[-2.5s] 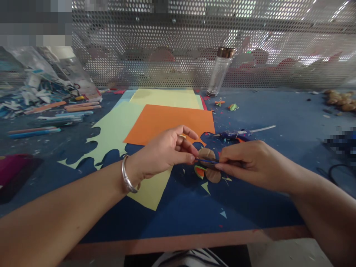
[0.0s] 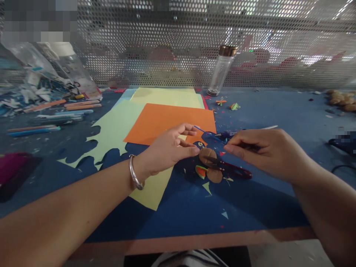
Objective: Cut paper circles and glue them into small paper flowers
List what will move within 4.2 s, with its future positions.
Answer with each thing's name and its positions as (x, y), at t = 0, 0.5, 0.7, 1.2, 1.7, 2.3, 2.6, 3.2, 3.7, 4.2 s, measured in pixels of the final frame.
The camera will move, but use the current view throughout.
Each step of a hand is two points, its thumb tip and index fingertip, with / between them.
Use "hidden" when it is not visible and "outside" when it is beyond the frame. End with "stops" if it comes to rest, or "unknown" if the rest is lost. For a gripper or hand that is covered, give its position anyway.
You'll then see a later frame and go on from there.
thin blue stick: (214, 136) (212, 145) (211, 146) (211, 146) (211, 143) (240, 114) (272, 118) (275, 142) (278, 141) (278, 139)
small yellow paper piece: (182, 138) (200, 149) (209, 154) (182, 140) (203, 153) (200, 151) (199, 150) (197, 152) (201, 153) (203, 162)
left hand: (203, 150)/(200, 134) (208, 150)/(207, 154) (210, 151)/(206, 157) (204, 146)/(199, 137) (207, 148)/(205, 152) (200, 140)/(201, 143) (202, 148)/(206, 142) (197, 149)/(205, 141) (205, 153)/(205, 147) (208, 159)/(208, 156)
right hand: (226, 149)/(229, 156) (223, 153)/(225, 159) (222, 153)/(226, 160) (222, 154)/(226, 163) (223, 152)/(226, 159) (231, 139)/(234, 140) (233, 142)/(232, 139) (234, 153)/(227, 149) stops

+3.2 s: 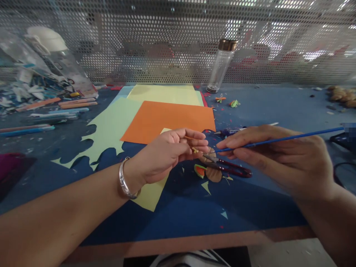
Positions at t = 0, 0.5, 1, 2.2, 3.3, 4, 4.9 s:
thin blue stick: (279, 139) (282, 138) (283, 137) (283, 136) (284, 145) (285, 160) (289, 174)
small yellow paper piece: (195, 151) (200, 152) (201, 162) (202, 147) (203, 144) (200, 143) (197, 143)
left hand: (195, 148)/(204, 139) (204, 152)/(203, 145) (208, 158)/(207, 155) (200, 148)/(199, 141) (202, 148)/(199, 141) (200, 141)/(196, 137) (198, 141)/(195, 137)
right hand: (234, 152)/(227, 148) (233, 152)/(224, 147) (235, 151)/(227, 149) (238, 146)/(231, 144) (235, 150)/(229, 146) (236, 157)/(223, 148) (232, 161)/(223, 161)

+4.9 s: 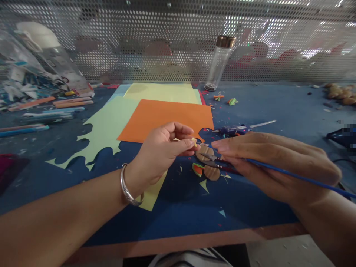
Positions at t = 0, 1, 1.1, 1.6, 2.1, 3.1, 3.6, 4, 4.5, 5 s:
thin blue stick: (285, 172) (281, 192) (280, 195) (270, 209) (275, 144) hidden hidden hidden hidden hidden
green and orange paper flower: (197, 169) (197, 169) (197, 169) (197, 169) (197, 169) (200, 170) (202, 156) (199, 165) (200, 174) (201, 167)
left hand: (195, 140)/(192, 135) (201, 145)/(197, 135) (200, 145)/(197, 135) (197, 138)/(193, 132) (192, 136)/(187, 130) (199, 164)/(201, 165) (199, 152)/(202, 155) (202, 149)/(203, 138) (212, 179)/(202, 169) (201, 172)/(193, 176)
right hand: (229, 159)/(219, 159) (228, 165)/(215, 162) (228, 165)/(215, 163) (227, 169)/(208, 167) (229, 150)/(225, 153) (216, 157)/(215, 161) (213, 153)/(212, 157) stops

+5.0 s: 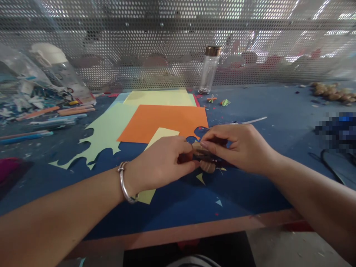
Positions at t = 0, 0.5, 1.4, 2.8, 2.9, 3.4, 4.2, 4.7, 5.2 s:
green and orange paper flower: (195, 157) (195, 137) (194, 138) (201, 147) (201, 147) (199, 150) (197, 156) (193, 166) (193, 174)
left hand: (195, 163)/(188, 167) (195, 137)/(193, 132) (200, 141)/(193, 130) (203, 148)/(196, 137) (202, 146)/(196, 137) (193, 149)/(199, 142) (199, 147)/(194, 138) (198, 157)/(198, 146) (201, 156)/(198, 144)
right hand: (205, 145)/(204, 150) (204, 144)/(202, 147) (197, 145)/(198, 149) (204, 148)/(205, 153) (205, 148)/(205, 153) (206, 149)/(205, 153) (204, 154)/(200, 158) (201, 164)/(191, 162) (199, 171)/(195, 172)

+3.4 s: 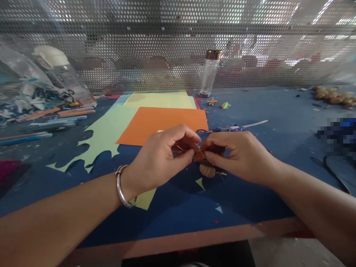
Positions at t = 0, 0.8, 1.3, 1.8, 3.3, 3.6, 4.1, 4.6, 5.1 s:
green and orange paper flower: (199, 154) (196, 160) (192, 171) (193, 179) (203, 154) (203, 155) stops
left hand: (193, 153)/(199, 147) (199, 151)/(194, 142) (198, 162)/(198, 150) (201, 161)/(198, 148) (201, 156)/(195, 150) (202, 157)/(194, 150) (203, 156)/(195, 149) (202, 155)/(196, 151) (200, 159)/(196, 151)
right hand: (206, 153)/(205, 157) (204, 159)/(200, 162) (201, 169)/(191, 167) (199, 176)/(194, 177) (204, 157)/(203, 154) (202, 156)/(202, 155) (204, 157)/(204, 155) stops

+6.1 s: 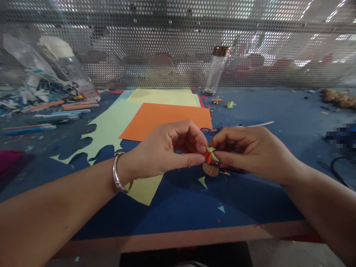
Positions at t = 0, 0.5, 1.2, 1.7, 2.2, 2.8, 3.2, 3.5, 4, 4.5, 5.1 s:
green and orange paper flower: (210, 155) (211, 157) (211, 156) (212, 152) (208, 154) (207, 153) (205, 151) (203, 152) (202, 155) (205, 152) (198, 157)
left hand: (207, 160)/(204, 148) (205, 162)/(204, 146) (202, 158)/(199, 155) (207, 160)/(205, 154) (198, 156)/(202, 157) (199, 153)/(202, 156) (197, 150)/(200, 155) (194, 152)/(196, 153) (193, 155)/(195, 159) (193, 156)/(197, 159) (185, 161)/(191, 161)
right hand: (209, 157)/(209, 155) (209, 163)/(211, 159) (211, 162)/(212, 158) (213, 156)/(213, 154) (208, 158)/(209, 157) (211, 153)/(208, 156) (209, 152)/(207, 157) (209, 150)/(207, 156) (209, 153)/(208, 160) (211, 150)/(213, 161) (205, 153)/(205, 166)

